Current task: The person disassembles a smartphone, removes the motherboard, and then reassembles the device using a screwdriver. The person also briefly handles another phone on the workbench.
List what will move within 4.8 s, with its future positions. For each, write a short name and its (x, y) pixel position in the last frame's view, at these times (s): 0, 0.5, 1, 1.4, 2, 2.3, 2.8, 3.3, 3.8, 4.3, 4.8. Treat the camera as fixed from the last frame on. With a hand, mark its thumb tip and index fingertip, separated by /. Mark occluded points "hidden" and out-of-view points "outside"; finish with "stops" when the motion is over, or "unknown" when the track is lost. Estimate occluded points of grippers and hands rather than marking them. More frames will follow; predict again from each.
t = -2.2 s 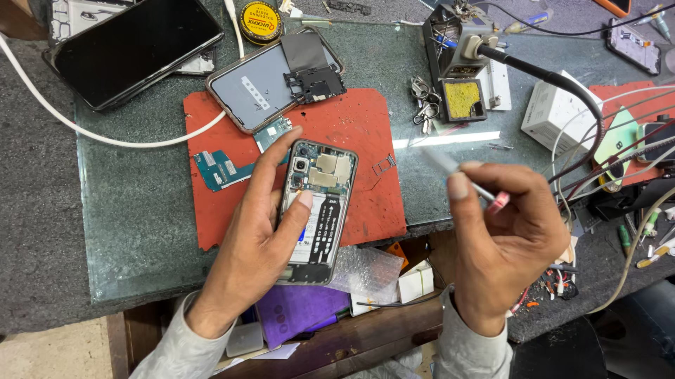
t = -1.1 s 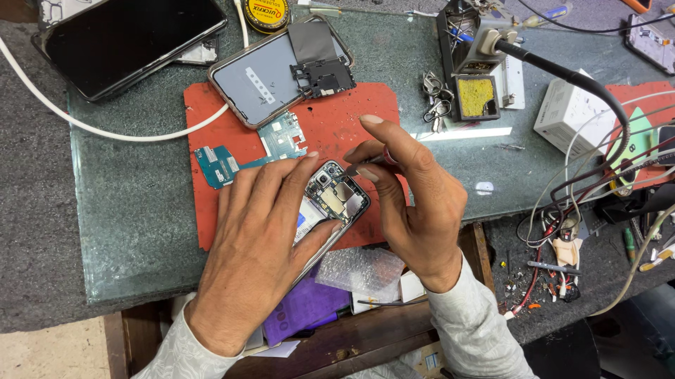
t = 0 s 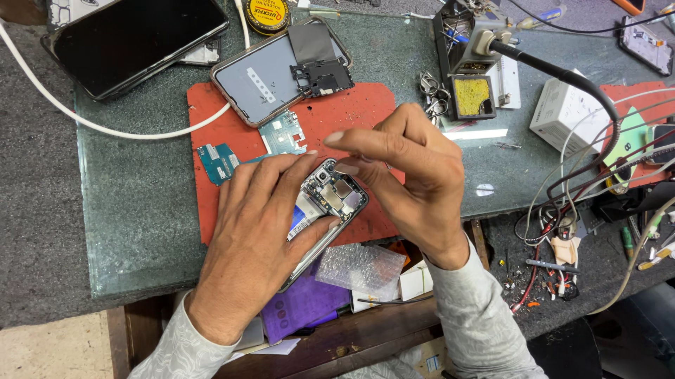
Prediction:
precision screwdriver with red cap: (354, 156) (352, 157) (348, 160) (348, 164) (346, 169) (349, 167) (353, 162) (358, 157) (362, 150) (389, 137) (429, 127)
motherboard with metal shields and camera: (335, 191) (339, 192) (338, 193) (348, 199) stops
left hand: (338, 228)/(312, 154) (337, 223)/(314, 154) (337, 220)/(315, 152) (339, 179)/(355, 153) (356, 181)/(319, 161) (353, 185)/(361, 157) (360, 177)/(365, 142) (366, 175)/(356, 117) (325, 167)/(334, 138) (336, 184)/(332, 160) (282, 84)/(279, 81)
right hand: (347, 161)/(334, 130) (341, 165)/(338, 120) (356, 166)/(335, 127) (350, 165)/(352, 129) (361, 175)/(335, 149) (356, 157)/(351, 125) (362, 161)/(352, 119) (356, 177)/(358, 120) (354, 171)/(356, 106) (376, 149)/(410, 93) (414, 133)/(468, 96)

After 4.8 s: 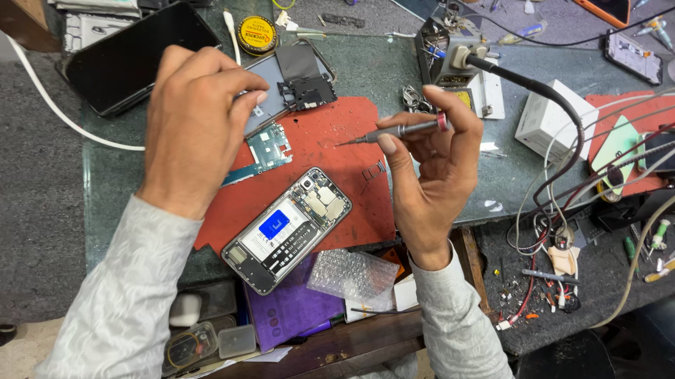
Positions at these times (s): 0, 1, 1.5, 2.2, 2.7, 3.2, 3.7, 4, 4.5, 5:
opened smartphone with exposed battery: (287, 231) (292, 225) (305, 226) (321, 210) (317, 213) stops
precision screwdriver with red cap: (398, 131) (404, 243) (436, 230) (367, 235) (355, 234) (327, 252) (321, 266) (332, 272) (406, 230) (392, 231)
motherboard with metal shields and camera: (320, 198) (322, 193) (322, 185) (318, 165) (314, 169) (306, 170) (310, 173) (311, 175) stops
left hand: (260, 95)/(258, 92) (306, 263)/(263, 198) (333, 259)/(292, 188) (302, 206)/(287, 154) (303, 209)/(278, 143) (296, 207)/(273, 146) (296, 207)/(278, 146) (300, 207)/(279, 145) (304, 211)/(277, 154) (305, 218)/(275, 161)
right hand: (385, 136)/(432, 100) (394, 248)/(410, 233) (441, 233)/(437, 219) (347, 232)/(360, 216) (333, 232)/(347, 215) (322, 244)/(313, 229) (318, 261)/(301, 242) (322, 270)/(316, 246) (355, 220)/(373, 196) (342, 219)/(353, 195)

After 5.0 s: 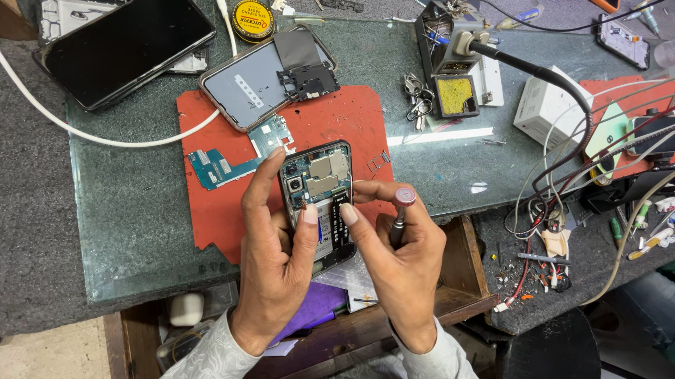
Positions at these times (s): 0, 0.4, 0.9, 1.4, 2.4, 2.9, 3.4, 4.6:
opened smartphone with exposed battery: (319, 211) (321, 212) (328, 219) (332, 224) stops
precision screwdriver with red cap: (399, 223) (393, 221) (382, 222) (386, 226) (387, 226) (406, 211) (408, 215) (416, 213)
motherboard with metal shields and camera: (317, 174) (321, 177) (330, 195) (335, 199) (332, 195) (332, 192) (333, 192) (338, 195)
left hand: (310, 213)/(276, 154) (317, 219)/(279, 163) (335, 236)/(289, 186) (340, 237)/(300, 198) (339, 236)/(292, 188) (327, 227)/(289, 171) (327, 222)/(295, 166) (330, 223)/(303, 168)
right hand: (347, 213)/(358, 188) (329, 223)/(355, 186) (312, 246)/(355, 197) (317, 241)/(361, 208) (328, 235)/(357, 207) (370, 205)/(369, 202) (374, 206)/(370, 205) (373, 204)/(375, 198)

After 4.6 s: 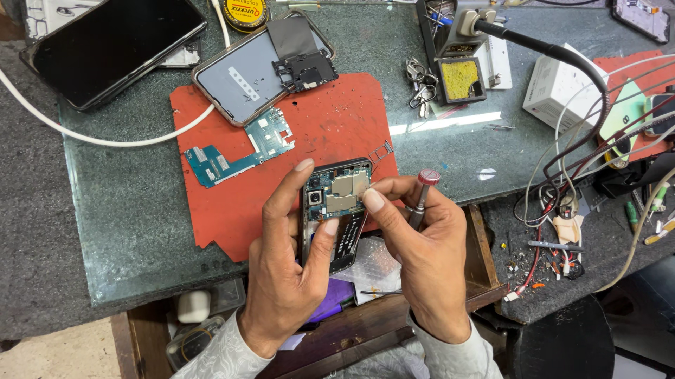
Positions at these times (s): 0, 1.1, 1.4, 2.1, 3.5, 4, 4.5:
precision screwdriver with red cap: (419, 207) (424, 215) (431, 229) (423, 274) (431, 270) (444, 204) (435, 191)
motherboard with metal shields and camera: (337, 191) (347, 198) (345, 205) (344, 230) (346, 227) (360, 180) (342, 186)
left hand: (329, 221)/(299, 164) (329, 220)/(295, 161) (327, 221)/(290, 157) (322, 238)/(281, 153) (326, 233)/(285, 152) (329, 222)/(291, 152) (329, 223)/(291, 153)
right hand: (373, 199)/(376, 193) (380, 208)/(385, 199) (378, 214)/(384, 197) (383, 230)/(384, 223) (384, 225)/(387, 221) (387, 195)/(390, 180) (378, 194)/(381, 176)

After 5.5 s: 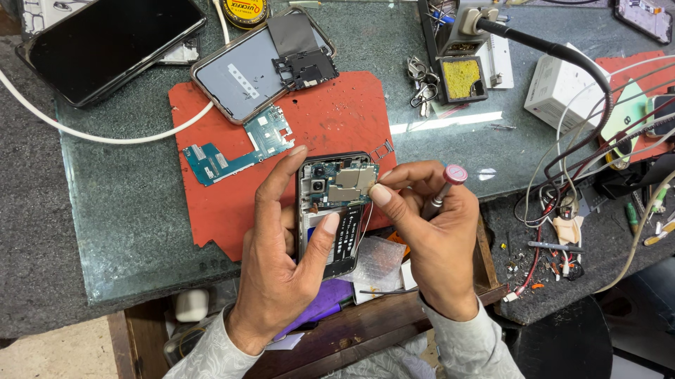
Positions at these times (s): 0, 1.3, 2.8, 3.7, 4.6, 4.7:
opened smartphone with exposed battery: (331, 217) (335, 223) (335, 228) stops
precision screwdriver with red cap: (438, 201) (431, 186) (405, 240) (384, 245) (377, 259) (377, 258)
left hand: (331, 217)/(294, 152) (331, 219)/(301, 157) (329, 220)/(300, 155) (324, 225)/(305, 159) (328, 229)/(305, 156) (327, 230)/(305, 157)
right hand: (378, 191)/(388, 179) (378, 186)/(387, 168) (368, 213)/(364, 178) (347, 217)/(346, 174) (345, 220)/(346, 180) (345, 218)/(345, 180)

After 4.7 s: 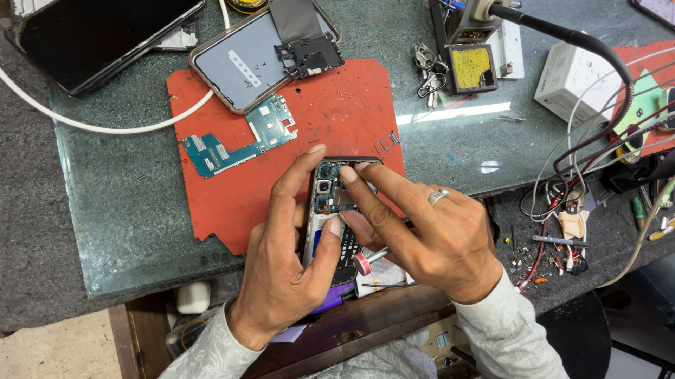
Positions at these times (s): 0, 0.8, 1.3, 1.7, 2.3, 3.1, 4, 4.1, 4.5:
opened smartphone with exposed battery: (340, 223) (341, 222) (345, 221) (344, 226) (349, 224) (350, 226) (347, 224) (343, 221) (325, 206)
precision screwdriver with red cap: (382, 253) (384, 248) (391, 259) (388, 255) (395, 254) (420, 180) (425, 191) (430, 205) (390, 240)
motherboard with metal shields and camera: (344, 187) (347, 187) (349, 187) (347, 188) (352, 192) (356, 198) (352, 194) (348, 187) (299, 170)
left hand: (330, 223)/(309, 148) (331, 221)/(311, 148) (328, 228)/(315, 152) (338, 225)/(315, 155) (341, 224)/(320, 158) (344, 229)/(324, 161) (341, 223)/(321, 156) (337, 218)/(313, 150) (323, 228)/(260, 158)
right hand: (349, 211)/(350, 171) (348, 210)/(347, 171) (357, 210)/(357, 180) (361, 213)/(357, 178) (363, 214)/(361, 177) (372, 190)/(368, 173) (380, 203)/(388, 149) (384, 199)/(393, 148) (332, 289)/(371, 187)

